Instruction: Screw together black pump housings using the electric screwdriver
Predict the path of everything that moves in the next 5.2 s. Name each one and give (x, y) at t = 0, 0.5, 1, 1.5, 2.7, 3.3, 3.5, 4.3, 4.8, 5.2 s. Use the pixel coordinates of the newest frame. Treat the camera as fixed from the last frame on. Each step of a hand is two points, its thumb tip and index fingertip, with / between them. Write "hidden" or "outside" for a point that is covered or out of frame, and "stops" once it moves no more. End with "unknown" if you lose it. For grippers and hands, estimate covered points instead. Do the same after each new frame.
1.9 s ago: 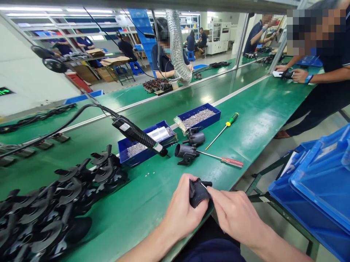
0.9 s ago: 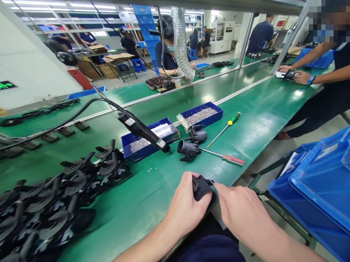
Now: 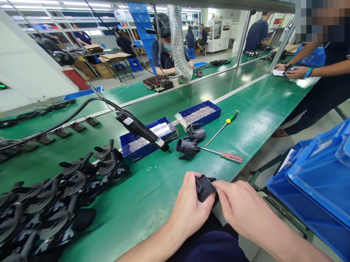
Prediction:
long metal hex key: (210, 182) (214, 186) (211, 180) (214, 186) (222, 181) (216, 183) (216, 184) (217, 186) (225, 185) (217, 188)
left hand: (208, 191)/(203, 181) (210, 191)/(202, 180) (209, 192)/(203, 181) (208, 191)/(202, 181) (214, 192)/(209, 180) (213, 195)/(209, 183) (215, 195)/(211, 182) (209, 200)/(208, 185) (206, 196)/(207, 182) (207, 200)/(208, 184)
right hand: (223, 190)/(217, 198) (218, 188)/(208, 195) (221, 182)/(219, 193) (222, 187)/(215, 201) (240, 189)/(228, 186) (236, 194)/(225, 189) unknown

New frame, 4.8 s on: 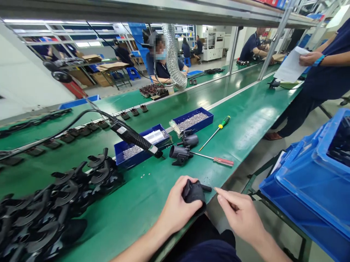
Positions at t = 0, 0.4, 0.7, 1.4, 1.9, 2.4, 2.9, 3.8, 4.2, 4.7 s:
long metal hex key: (214, 189) (207, 192) (205, 191) (205, 188) (209, 195) (203, 192) (206, 186) (199, 189) (199, 189) (204, 193)
left hand: (197, 201)/(197, 187) (197, 205)/(199, 188) (196, 206)/(198, 189) (197, 207)/(198, 190) (197, 204)/(198, 188) (197, 203)/(197, 187) (195, 194)/(193, 184) (197, 199)/(195, 185) (195, 200)/(193, 188) (195, 196)/(192, 182)
right hand: (221, 198)/(211, 193) (221, 200)/(212, 201) (221, 200)/(213, 199) (213, 193)/(214, 202) (217, 204)/(208, 210) (212, 200)/(205, 202) (216, 198)/(207, 187) (209, 200)/(199, 196) (211, 198)/(199, 191) (214, 201)/(206, 192)

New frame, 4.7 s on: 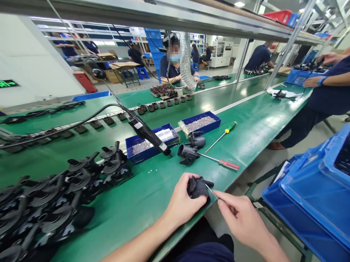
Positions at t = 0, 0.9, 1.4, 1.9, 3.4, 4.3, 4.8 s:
black pump housing: (199, 189) (201, 195) (205, 200) (202, 198) (201, 188) (184, 187) hidden
long metal hex key: (212, 193) (209, 194) (212, 200) (234, 182) (221, 146) stops
left hand: (202, 195)/(199, 182) (206, 198)/(203, 187) (203, 207)/(206, 185) (204, 203)/(201, 186) (195, 198)/(200, 197) (178, 183)/(186, 179) unknown
right hand: (221, 201)/(212, 193) (212, 194)/(208, 184) (215, 202)/(212, 198) (233, 197)/(232, 186) (193, 170)/(192, 173) (204, 121)/(201, 119) (189, 128)/(192, 127)

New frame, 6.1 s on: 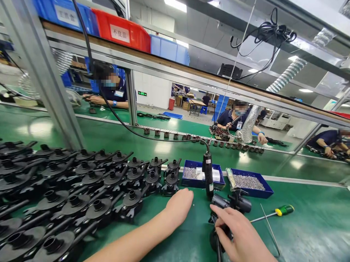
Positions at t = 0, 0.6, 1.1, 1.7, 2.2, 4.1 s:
black pump housing: (220, 234) (217, 236) (218, 237) (219, 239) (205, 227) (197, 219)
left hand: (180, 203)/(188, 204) (182, 201)/(187, 206) (212, 236)/(209, 242) (215, 240)/(211, 233) (205, 234)/(196, 225) (196, 225)/(189, 218)
right hand: (222, 224)/(209, 206) (219, 228)/(213, 205) (218, 231)/(214, 211) (223, 236)/(221, 213) (208, 218)/(204, 220) (212, 165)/(213, 168)

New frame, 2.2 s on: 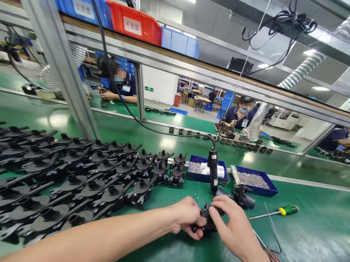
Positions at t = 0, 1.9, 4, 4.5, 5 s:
black pump housing: (209, 219) (202, 212) hidden hidden hidden
black electric screwdriver: (213, 171) (219, 175) (209, 178) (207, 178) (209, 182)
left hand: (209, 226)/(201, 217) (201, 217)/(194, 210) unknown
right hand: (212, 211)/(209, 212) (220, 160)/(220, 163) (197, 172)/(200, 168) (195, 174)/(199, 171) (202, 168)/(206, 166)

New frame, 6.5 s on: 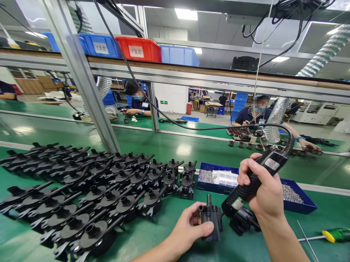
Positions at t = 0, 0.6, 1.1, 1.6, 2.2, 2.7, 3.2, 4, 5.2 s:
black electric screwdriver: (253, 182) (252, 181) (256, 180) (253, 183) (222, 192) (219, 194) (218, 190) (275, 189) (270, 185)
left hand: (214, 226)/(212, 213) (209, 215)/(212, 213) (204, 217)/(210, 218) (213, 228)/(208, 206) (209, 235)/(212, 209) (208, 234)/(212, 211) (209, 235)/(213, 210) (211, 230)/(206, 215) (199, 217)/(212, 224)
right hand: (250, 160)/(253, 159) (248, 160)/(252, 159) (251, 160)/(256, 159) (249, 165)/(253, 162) (208, 194)/(213, 185) (202, 192)/(207, 191) (201, 183)/(209, 182) (280, 165)/(285, 161) (275, 163)/(279, 160)

